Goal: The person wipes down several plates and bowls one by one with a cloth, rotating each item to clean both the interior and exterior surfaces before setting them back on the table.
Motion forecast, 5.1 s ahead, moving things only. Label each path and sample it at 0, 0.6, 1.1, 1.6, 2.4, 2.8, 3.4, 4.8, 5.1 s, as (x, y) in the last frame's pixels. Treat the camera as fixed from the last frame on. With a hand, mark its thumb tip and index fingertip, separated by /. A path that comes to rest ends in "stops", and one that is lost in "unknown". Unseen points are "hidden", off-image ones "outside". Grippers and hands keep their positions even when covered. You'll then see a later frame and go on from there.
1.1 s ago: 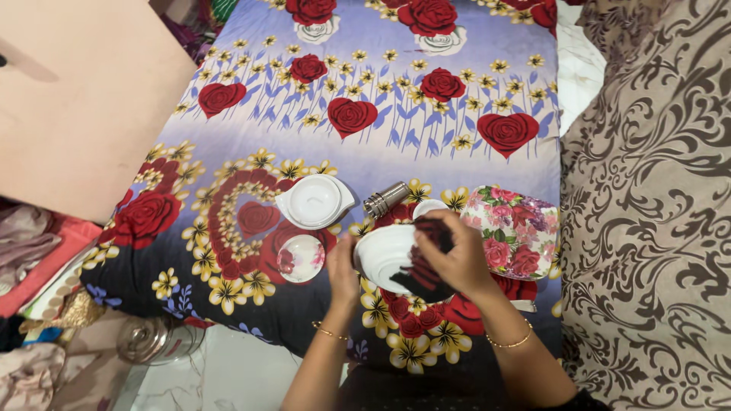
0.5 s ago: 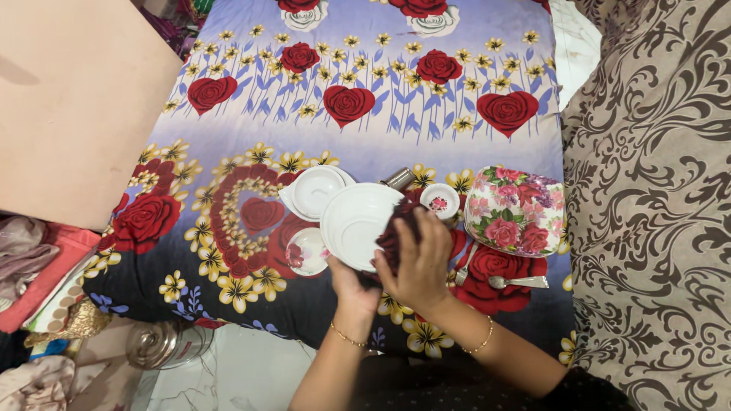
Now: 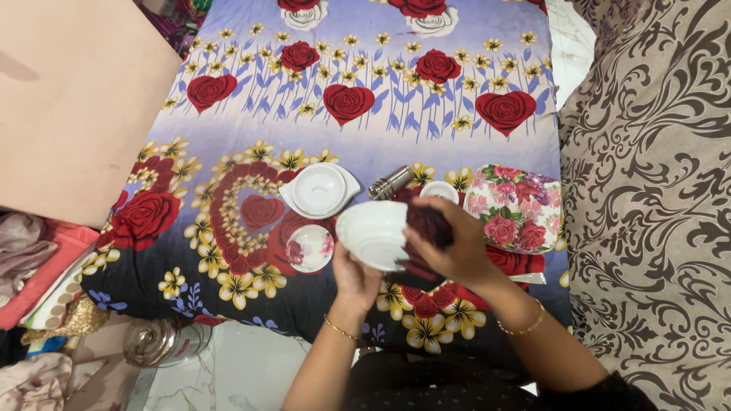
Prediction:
dark maroon cloth: (425, 242) (485, 256) (383, 273) (374, 271) (419, 282) (418, 278) (419, 257) (392, 307) (361, 269)
white floral bowl: (378, 236) (402, 247) (409, 261) (391, 253) (398, 293) (401, 280) (404, 266) (418, 257) (418, 257)
left hand: (341, 237)/(367, 217) (366, 250)/(389, 242) (349, 259)/(385, 250) (340, 261)/(371, 248) (373, 279)/(384, 283) (385, 282)/(380, 278) (384, 281)/(373, 261) (299, 271)/(302, 273) (310, 296)/(307, 291)
right hand: (412, 227)/(421, 197) (465, 271)/(495, 229) (404, 307)/(374, 265) (391, 298)/(380, 264) (417, 293)/(418, 272) (419, 288)/(417, 268) (418, 270)/(419, 250) (386, 310)/(387, 298) (359, 276)/(367, 256)

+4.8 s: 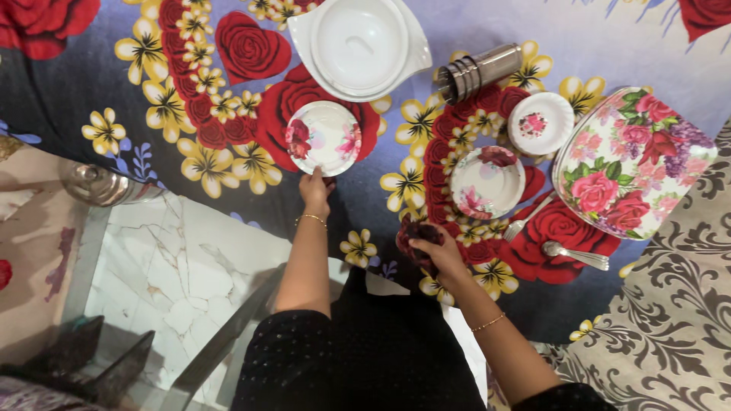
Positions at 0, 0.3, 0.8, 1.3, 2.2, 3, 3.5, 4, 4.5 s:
dark maroon cloth: (418, 241) (399, 201) (313, 240) (429, 321) outside (429, 373) (430, 361) (427, 369) (409, 350)
white floral bowl: (323, 138) (338, 164) (342, 244) (409, 352) outside (461, 396) (458, 378) (425, 359) (452, 354)
left hand: (318, 158)/(321, 160) (325, 192)/(323, 183) (308, 257)/(310, 239) (351, 293)/(352, 307) (383, 323)/(393, 340) (383, 325)/(392, 313) (385, 313)/(399, 292) (370, 299)/(390, 290) (375, 301)/(405, 292)
right hand: (410, 243)/(415, 226) (394, 209)/(412, 184) (308, 313)/(304, 254) (407, 356)/(417, 314) outside (433, 401)/(418, 377) (435, 395)/(418, 372) (447, 394)/(416, 384) (419, 386)/(403, 354)

